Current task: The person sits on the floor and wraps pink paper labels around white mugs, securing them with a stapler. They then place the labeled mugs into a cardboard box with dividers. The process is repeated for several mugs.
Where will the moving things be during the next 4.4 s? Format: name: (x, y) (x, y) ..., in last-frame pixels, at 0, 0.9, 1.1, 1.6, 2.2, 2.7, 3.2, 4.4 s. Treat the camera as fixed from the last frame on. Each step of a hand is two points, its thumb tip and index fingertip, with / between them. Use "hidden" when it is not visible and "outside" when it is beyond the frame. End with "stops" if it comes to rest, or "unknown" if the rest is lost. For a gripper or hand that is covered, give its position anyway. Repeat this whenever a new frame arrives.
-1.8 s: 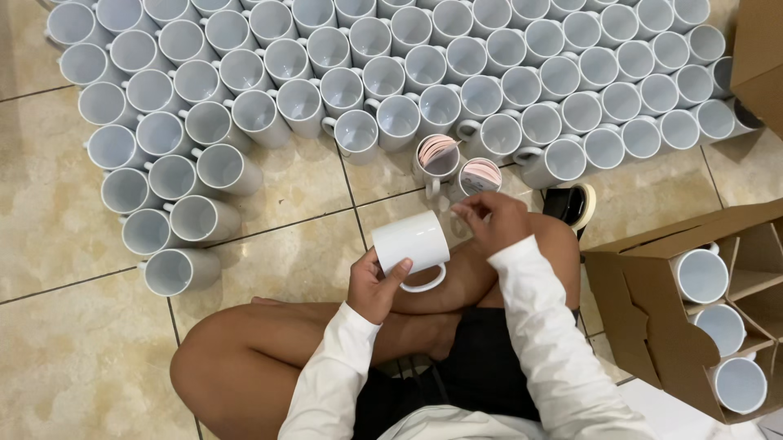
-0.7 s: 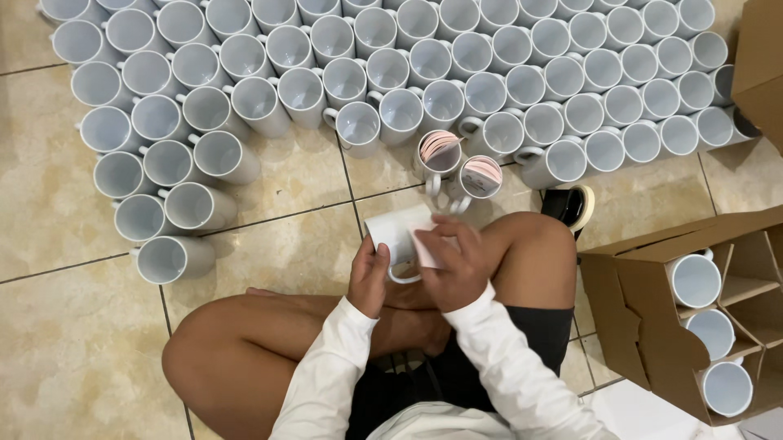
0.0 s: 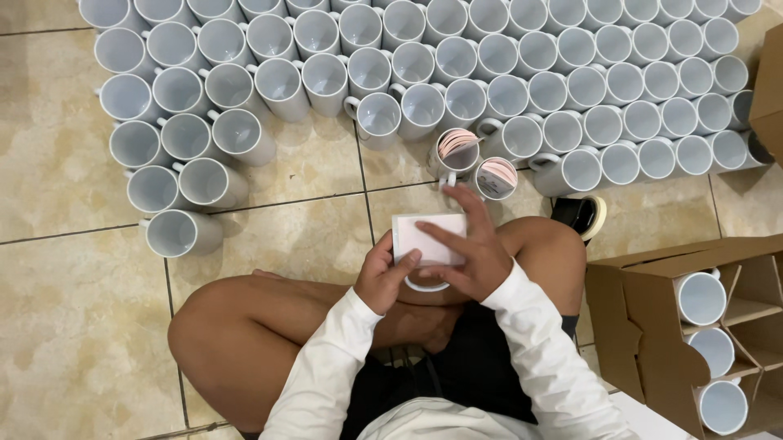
white mug: (428, 242) (430, 245) (431, 248) (433, 253) (553, 269) (577, 272) (575, 274) (507, 259)
pink paper label: (431, 240) (437, 246) (438, 249) (437, 255) (566, 268) (600, 276) (600, 276) (521, 263)
left hand: (419, 251)/(422, 239) (406, 245)/(394, 241) (431, 282)/(402, 208) (435, 281)/(419, 232) (546, 296)/(532, 246) (573, 300)/(559, 253) (573, 302)/(560, 254) (509, 291)/(497, 247)
right hand: (419, 271)/(417, 226) (455, 264)/(463, 226) (458, 268)/(464, 231) (455, 273)/(459, 235) (593, 299)/(600, 246) (567, 264)/(568, 263) (575, 276)/(576, 274) (539, 256)/(542, 252)

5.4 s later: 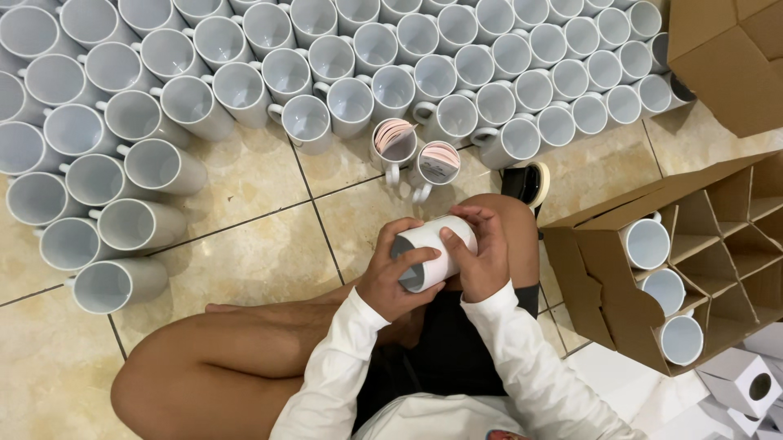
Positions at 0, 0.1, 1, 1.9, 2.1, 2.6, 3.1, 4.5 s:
white mug: (432, 253) (432, 253) (468, 265) (538, 258) (536, 257) (532, 257) (474, 242) (421, 239)
pink paper label: (437, 254) (437, 254) (469, 267) (538, 260) (537, 260) (532, 260) (476, 245) (424, 241)
left hand: (444, 281)/(437, 252) (443, 281)/(433, 251) (468, 295)/(444, 249) (534, 284)/(518, 241) (533, 283)/(517, 242) (529, 282)/(509, 240) (481, 273)/(446, 233) (430, 270)/(397, 236)
right hand: (445, 231)/(466, 209) (444, 235)/(465, 210) (555, 248)/(558, 246) (532, 240)/(529, 241) (524, 248)/(536, 250) (530, 260)/(540, 262) (489, 280)/(526, 280) (434, 265)/(447, 247)

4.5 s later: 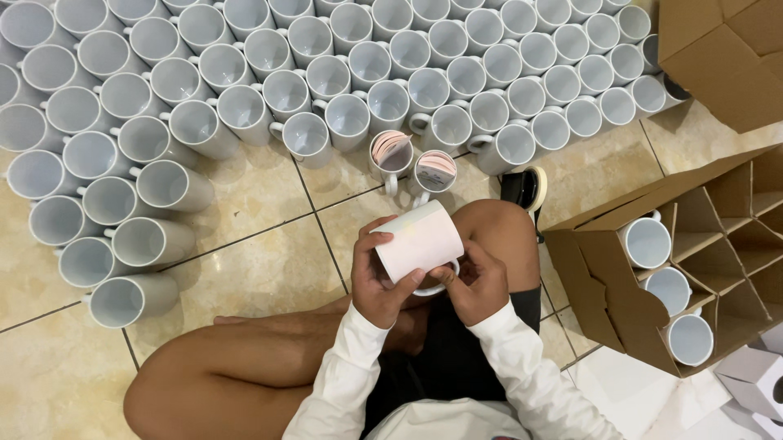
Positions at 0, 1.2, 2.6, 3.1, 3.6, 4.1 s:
white mug: (417, 243) (444, 271) (742, 281) (743, 268) (734, 265) (711, 268)
pink paper label: (420, 244) hidden (726, 261) (726, 252) (716, 247) (695, 251)
left hand: (425, 273)/(392, 240) (471, 286)/(449, 244) (728, 298)/(726, 270) (702, 289)/(694, 267) (688, 268)/(691, 259) (675, 271)/(687, 255)
right hand: (431, 268)/(444, 250) (451, 256)/(443, 245) outside/(782, 272) outside/(779, 253) outside/(770, 247) (754, 270)/(747, 255)

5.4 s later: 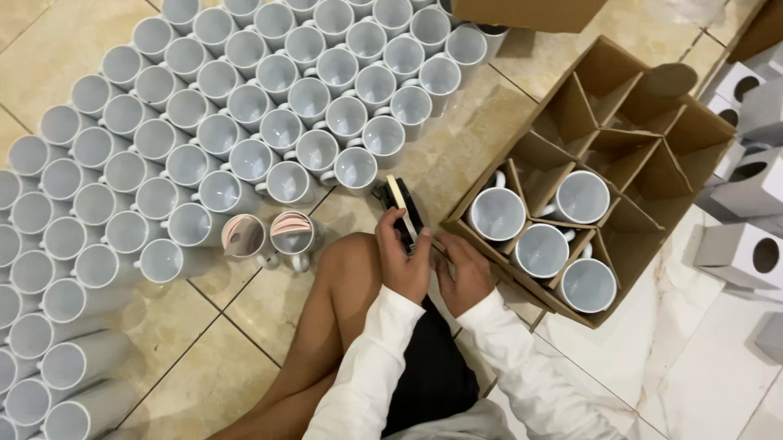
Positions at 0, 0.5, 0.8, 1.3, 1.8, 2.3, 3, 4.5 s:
black tape dispenser: (401, 211) (397, 211) (402, 213) (408, 223) (412, 227) (355, 224) (183, 351) (159, 329)
left hand: (424, 228)/(404, 211) (429, 229)/(395, 208) (424, 230)/(386, 210) (419, 242)/(387, 207) (419, 241)/(387, 209) (352, 272)/(311, 235) (161, 368)/(161, 355) (108, 423)/(92, 414)
right hand: (440, 254)/(435, 234) (421, 217)/(425, 223) (426, 230)/(427, 237) (435, 251)/(432, 231) (423, 260)/(443, 223) (368, 273)/(400, 227) (200, 385)/(206, 335) (208, 355)/(205, 346)

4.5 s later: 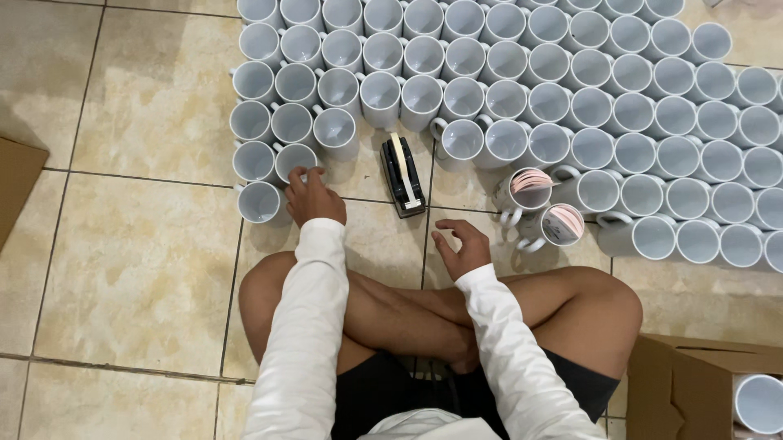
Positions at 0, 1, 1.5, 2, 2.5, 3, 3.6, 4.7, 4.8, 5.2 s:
white mug: (297, 166) (307, 166) (308, 169) (399, 210) (474, 241) (470, 239) (464, 220) (470, 223) (468, 223) (468, 229)
pink paper label: hidden hidden hidden hidden hidden (567, 220) (544, 212) (472, 224) (470, 224) (469, 232)
left hand: (326, 194)/(324, 177) (328, 192)/(313, 171) (318, 177)/(313, 175) (382, 199)/(383, 200) (475, 245)/(474, 235) (469, 235)/(468, 235) (451, 213)/(461, 218) (463, 229)/(467, 231) (461, 230)/(468, 228) (452, 227)/(467, 227)
right hand: (435, 233)/(438, 224) (335, 190)/(330, 177) (330, 190)/(320, 168) (392, 235)/(400, 181) (468, 263)/(483, 223) (530, 215)/(540, 203) (534, 206)/(536, 202) (463, 238)/(491, 210) (470, 242)/(488, 204) (473, 254)/(487, 218)

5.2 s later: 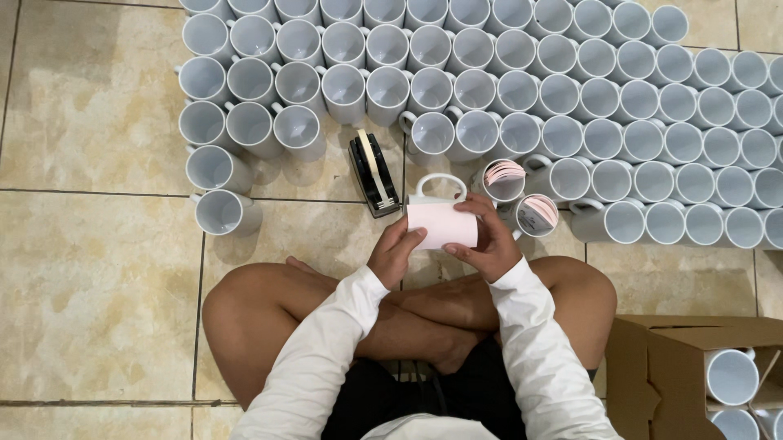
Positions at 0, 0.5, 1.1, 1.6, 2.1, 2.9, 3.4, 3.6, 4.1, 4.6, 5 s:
white mug: (440, 222) (444, 224) (445, 224) (447, 225) (448, 229) (448, 233) (450, 235) (452, 235) (451, 232) (450, 235) (442, 233)
pink paper label: (442, 226) (444, 228) (445, 227) (448, 227) (453, 232) (451, 237) (454, 238) (456, 237) (454, 236) (456, 238) (446, 235)
left hand: (424, 223)/(439, 222) (432, 229)/(440, 232) (440, 239)/(441, 230) (448, 247)/(439, 224) (449, 259)/(429, 197) (448, 258)/(436, 217) (448, 259)/(438, 216) (447, 271)/(435, 208) (447, 277)/(432, 200) (449, 268)/(439, 213) (435, 264)/(423, 215)
right hand: (446, 249)/(459, 210) (452, 242)/(457, 208) (447, 251)/(472, 215) (449, 252)/(477, 217) (453, 260)/(478, 218) (448, 265)/(466, 219) (450, 267)/(469, 221) (453, 265)/(471, 219) (452, 264)/(470, 220) (453, 266)/(469, 220) (449, 262)/(462, 214)

